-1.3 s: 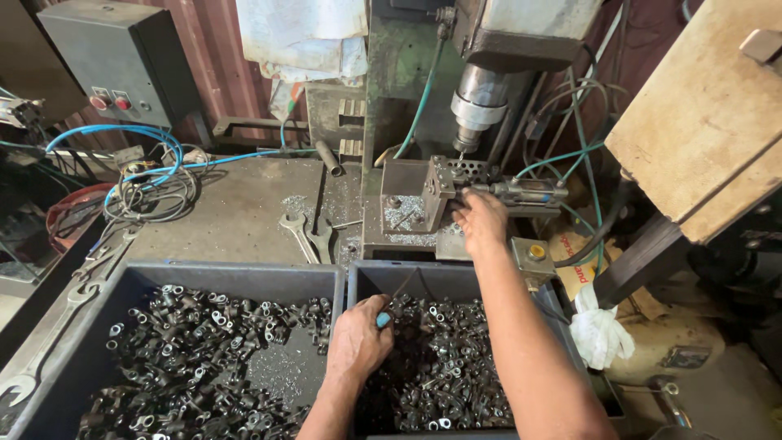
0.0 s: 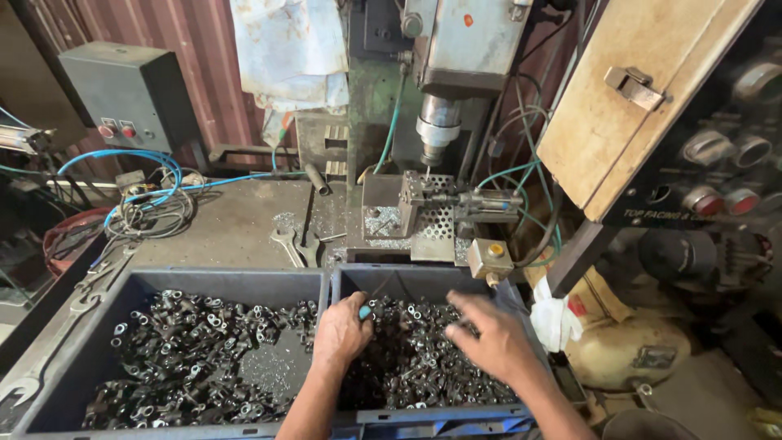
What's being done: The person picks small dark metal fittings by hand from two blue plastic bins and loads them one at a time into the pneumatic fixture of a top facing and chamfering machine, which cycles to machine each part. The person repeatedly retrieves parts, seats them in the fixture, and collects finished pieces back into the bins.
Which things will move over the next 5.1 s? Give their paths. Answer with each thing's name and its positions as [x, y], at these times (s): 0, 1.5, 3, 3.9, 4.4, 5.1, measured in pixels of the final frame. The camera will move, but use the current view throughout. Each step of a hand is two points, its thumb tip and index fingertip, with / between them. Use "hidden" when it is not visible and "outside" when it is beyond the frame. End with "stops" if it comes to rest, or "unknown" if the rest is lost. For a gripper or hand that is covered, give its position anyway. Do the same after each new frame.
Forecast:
screwdriver with teal handle: [373, 302] [211, 338] [381, 244] [409, 211] [348, 310] [376, 313]
small dark metal fitting: hidden [452, 360] [464, 340] [450, 352] [458, 341] [435, 211]
left hand: [366, 316]/[366, 299] [232, 356]/[225, 362] [380, 253]/[385, 237] [394, 216]/[390, 213] [353, 314]/[351, 302] [370, 328]/[371, 309]
right hand: [455, 333]/[455, 297] [444, 368]/[449, 350] [443, 360]/[445, 341] [436, 364]/[435, 357] [454, 352]/[448, 344] [445, 216]/[448, 216]

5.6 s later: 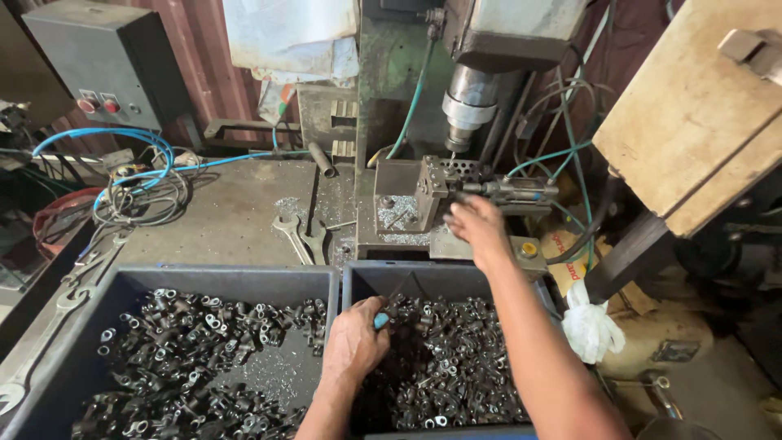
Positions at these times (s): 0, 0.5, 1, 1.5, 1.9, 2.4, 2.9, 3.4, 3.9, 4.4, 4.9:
screwdriver with teal handle: [389, 307] [389, 299] [389, 295] [386, 294] [296, 300] [186, 330] [169, 329] [161, 335] [435, 316] [432, 299] [424, 196]
left hand: [381, 323]/[385, 302] [379, 319]/[380, 298] [381, 315]/[382, 296] [381, 312]/[385, 284] [292, 313]/[292, 288] [187, 351]/[189, 364] [181, 347]/[180, 363] [188, 351]/[170, 356] [460, 335]/[457, 331] [438, 314]/[429, 286] [413, 198]/[405, 201]
right hand: [456, 207]/[458, 197] [515, 255]/[525, 234] [488, 311]/[518, 270] [475, 363]/[496, 323] [474, 363]/[491, 332] [475, 369]/[489, 342] [473, 368]/[485, 343] [469, 365]/[479, 342] [476, 364]/[471, 337] [465, 365]/[467, 346] [455, 372]/[459, 350]

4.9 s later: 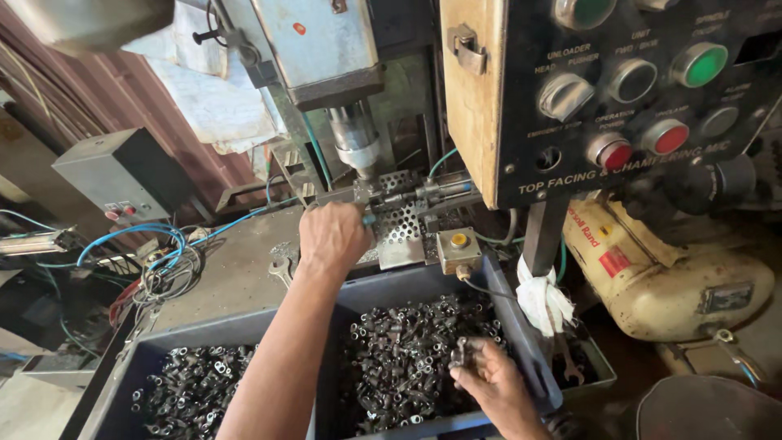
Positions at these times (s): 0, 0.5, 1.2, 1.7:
screwdriver with teal handle: [370, 216] [364, 253] [367, 318] [365, 323]
small dark metal fitting: [462, 354] [454, 350] [429, 249] [422, 205]
left hand: [359, 222]/[355, 226] [360, 263]/[361, 256] [368, 329]/[366, 314] [368, 326]/[366, 315]
right hand: [453, 371]/[456, 349] [456, 366]/[457, 348] [441, 245]/[437, 243] [426, 198]/[431, 198]

